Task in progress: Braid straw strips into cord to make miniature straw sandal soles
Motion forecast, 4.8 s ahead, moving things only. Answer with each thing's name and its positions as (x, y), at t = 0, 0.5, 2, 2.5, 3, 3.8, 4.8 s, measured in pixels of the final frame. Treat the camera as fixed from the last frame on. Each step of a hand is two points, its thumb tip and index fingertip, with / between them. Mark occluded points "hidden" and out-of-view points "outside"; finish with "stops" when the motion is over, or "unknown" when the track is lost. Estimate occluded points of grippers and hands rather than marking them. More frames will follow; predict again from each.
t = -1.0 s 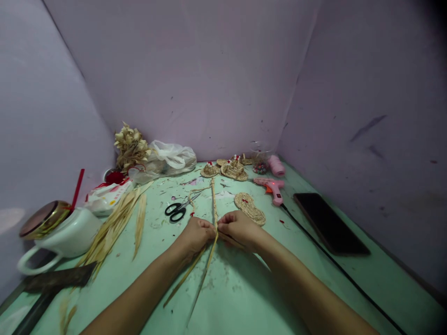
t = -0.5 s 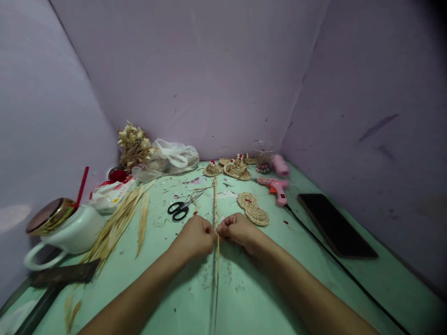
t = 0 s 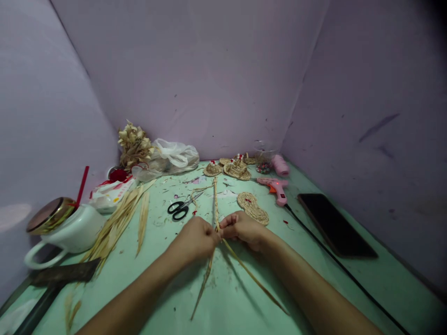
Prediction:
braided straw cord: (217, 223) (217, 223) hidden hidden (211, 216) (218, 216) (218, 217)
wide straw strip: (143, 220) (143, 220) (123, 227) (136, 216) (219, 243) (241, 265) (238, 266)
left hand: (218, 238)/(213, 248) (222, 235)/(219, 241) unknown
right hand: (221, 237)/(221, 230) (222, 238)/(220, 236) (133, 234)/(144, 231) (153, 219)/(156, 220) (256, 244)/(253, 243) (231, 240)/(228, 240) (226, 239)/(228, 234)

